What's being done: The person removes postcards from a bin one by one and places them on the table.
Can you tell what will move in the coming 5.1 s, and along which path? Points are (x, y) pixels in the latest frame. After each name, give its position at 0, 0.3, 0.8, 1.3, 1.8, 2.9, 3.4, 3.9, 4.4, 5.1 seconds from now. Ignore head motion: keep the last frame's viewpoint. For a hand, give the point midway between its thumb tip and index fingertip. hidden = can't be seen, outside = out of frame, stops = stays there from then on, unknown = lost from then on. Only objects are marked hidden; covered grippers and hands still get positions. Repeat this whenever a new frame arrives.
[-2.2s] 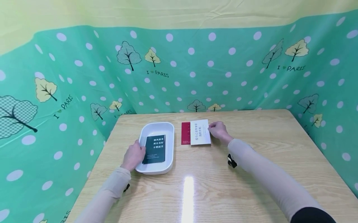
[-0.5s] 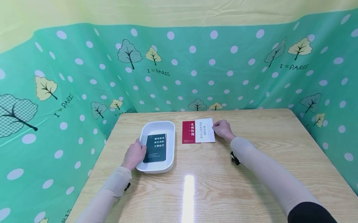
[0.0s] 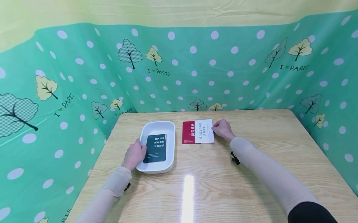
right hand: (212, 128) (211, 128) (211, 129) (211, 129) (212, 129) (212, 129) (212, 130) (212, 130) (209, 126) (204, 121)

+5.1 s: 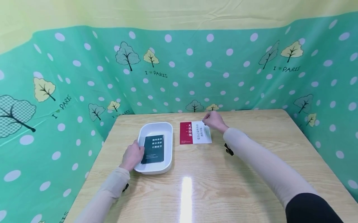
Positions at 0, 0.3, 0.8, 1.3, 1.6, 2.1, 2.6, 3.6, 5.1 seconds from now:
right hand: (201, 122) (200, 120) (194, 117) (179, 119) (168, 123) (157, 132) (155, 142) stops

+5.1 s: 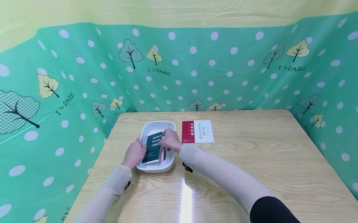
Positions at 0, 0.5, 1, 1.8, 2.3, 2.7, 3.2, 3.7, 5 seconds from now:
dark green postcard with small white text: (153, 147) (153, 147) (153, 147) (155, 145) (155, 144) (156, 143) (159, 142) (161, 141) (173, 137)
right hand: (157, 141) (157, 142) (157, 144) (157, 142) (158, 141) (159, 139) (163, 138) (167, 138) (180, 135)

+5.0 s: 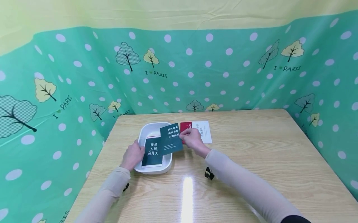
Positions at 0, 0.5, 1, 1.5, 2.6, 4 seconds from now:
dark green postcard with small white text: (171, 139) (177, 136) (183, 134) (189, 132) (202, 131) (212, 131)
right hand: (178, 137) (184, 134) (191, 133) (196, 131) (210, 130) (220, 129)

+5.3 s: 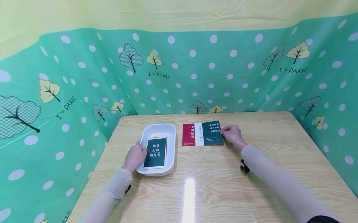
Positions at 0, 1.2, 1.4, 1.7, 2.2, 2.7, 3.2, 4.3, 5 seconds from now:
right hand: (221, 132) (221, 133) (221, 133) (221, 133) (221, 133) (221, 134) (221, 134) (222, 126) (195, 116)

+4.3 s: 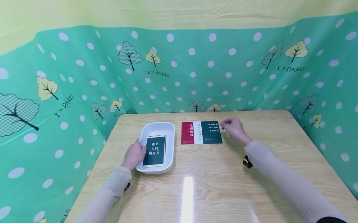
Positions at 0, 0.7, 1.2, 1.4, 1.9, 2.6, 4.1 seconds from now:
right hand: (221, 124) (194, 115) (170, 117) (163, 122) (160, 138) (156, 146) (158, 142)

